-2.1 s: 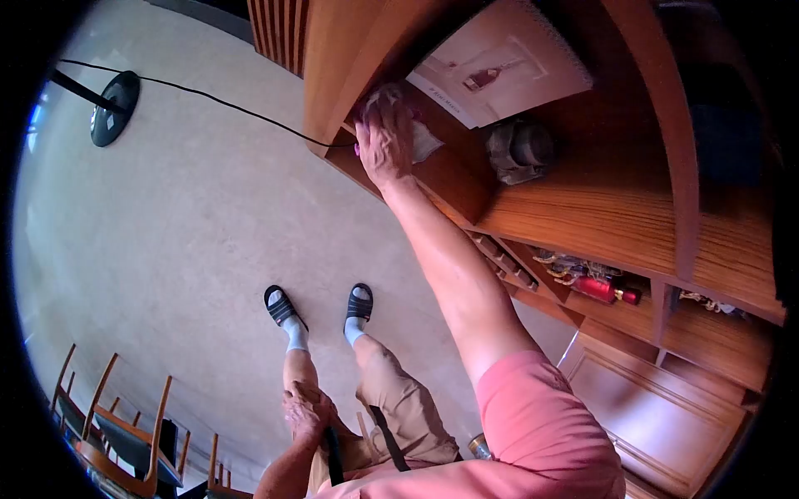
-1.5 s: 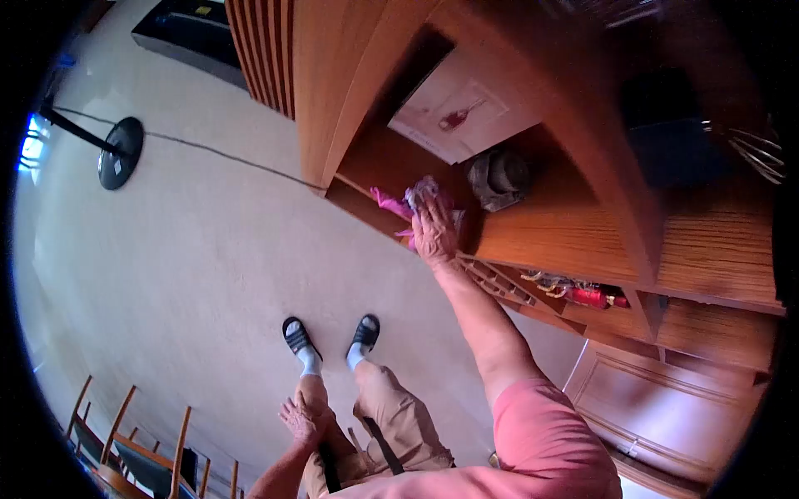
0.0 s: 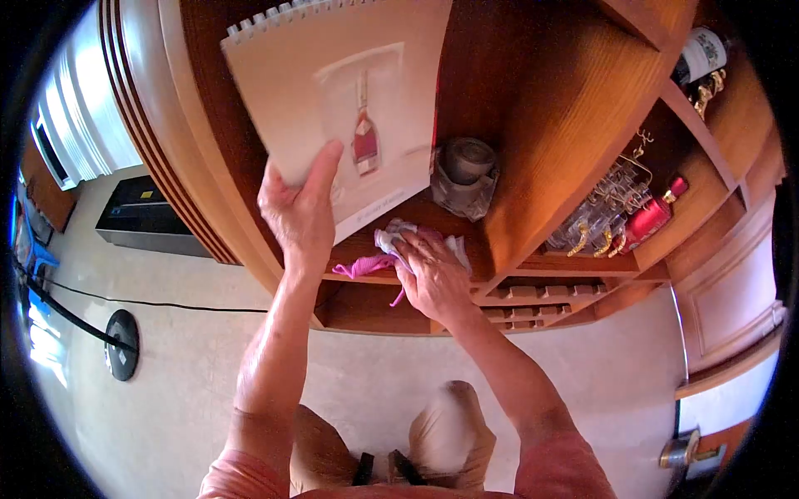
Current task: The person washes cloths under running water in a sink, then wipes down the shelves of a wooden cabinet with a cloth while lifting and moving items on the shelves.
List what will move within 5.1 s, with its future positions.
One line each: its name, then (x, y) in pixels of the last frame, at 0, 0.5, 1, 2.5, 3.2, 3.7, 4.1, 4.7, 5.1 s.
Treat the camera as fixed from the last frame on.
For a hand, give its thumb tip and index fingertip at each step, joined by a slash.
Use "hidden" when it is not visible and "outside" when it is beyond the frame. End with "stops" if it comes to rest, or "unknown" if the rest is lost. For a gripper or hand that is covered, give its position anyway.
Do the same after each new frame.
pink and white cloth: (402, 253) (353, 208) (336, 239) (425, 254) (423, 251) (423, 250) (421, 251) (439, 254) (437, 253)
spiral-bound desk calendar: (350, 112) (190, 358) (211, 392) (342, 153) (365, 139) (367, 128) (371, 119) (370, 128) (370, 128)
left hand: (331, 150)/(316, 140) (185, 402)/(179, 393) (211, 430)/(201, 421) (319, 172)/(307, 165) (337, 180)/(322, 165) (341, 173)/(321, 159) (343, 161)/(327, 147) (465, 203)/(444, 189) (479, 197)/(439, 160)
right hand: (401, 265)/(402, 242) (351, 195)/(362, 175) (335, 223)/(326, 216) (434, 257)/(444, 244) (434, 256)/(442, 239) (434, 256)/(441, 238) (437, 256)/(442, 239) (433, 260)/(443, 246) (434, 262)/(440, 247)

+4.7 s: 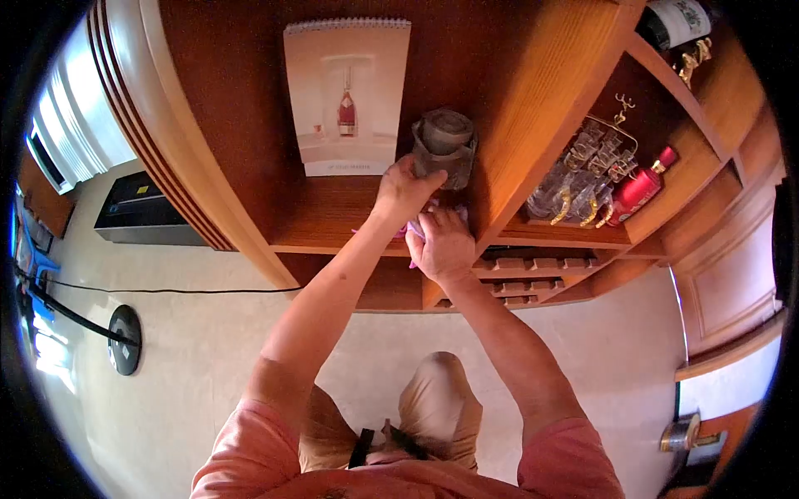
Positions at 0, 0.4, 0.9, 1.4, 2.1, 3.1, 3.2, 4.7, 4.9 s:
pink and white cloth: (418, 225) (416, 223) (410, 225) (415, 214) (397, 226) (418, 186) (420, 186) (417, 198) (399, 256)
roll of silver foil tape: (444, 147) (445, 144) (448, 147) (357, 237) (321, 287) (346, 384) (348, 385) (335, 404) (325, 389)
left hand: (441, 172)/(421, 160) (459, 168)/(419, 134) (468, 164)/(434, 134) (328, 234)/(359, 202) (295, 267)/(349, 256) (331, 365)/(334, 354) (331, 365)/(335, 355) (330, 396)/(331, 378) (322, 381)/(318, 355)
right hand: (413, 230)/(423, 216) (413, 232)/(419, 217) (410, 234)/(420, 222) (414, 234)/(419, 214) (408, 230)/(414, 215) (429, 167)/(435, 162) (429, 165)/(434, 159) (434, 183)/(434, 177) (413, 252)/(417, 231)

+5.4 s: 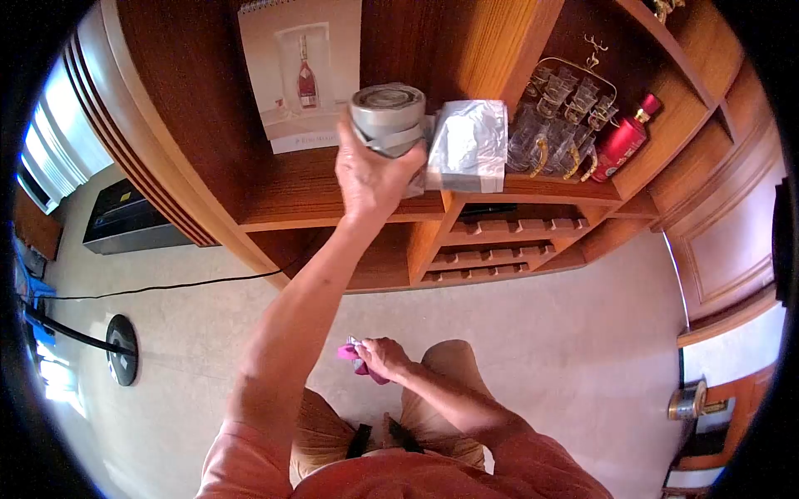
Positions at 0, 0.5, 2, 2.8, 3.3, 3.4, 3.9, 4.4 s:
pink and white cloth: (357, 358) (348, 363) (348, 366) (347, 365) (347, 363) (346, 364) (355, 353) (399, 293)
roll of silver foil tape: (390, 128) (403, 126) (414, 123) (410, 120) (413, 123) (415, 125) (411, 160) (411, 160)
left hand: (421, 146)/(360, 109) (427, 144)/(383, 108) (438, 183)/(430, 187) (430, 158)/(429, 151) (429, 171)/(429, 163) (429, 180)/(430, 173) (304, 189)/(293, 188) (302, 175)/(295, 177)
right hand: (356, 348)/(363, 351) (349, 357)/(356, 359) (346, 367)/(359, 370) (353, 366)/(357, 365) (353, 366)/(356, 367) (353, 366)/(357, 367) (355, 344)/(356, 351) (396, 273)/(392, 278)

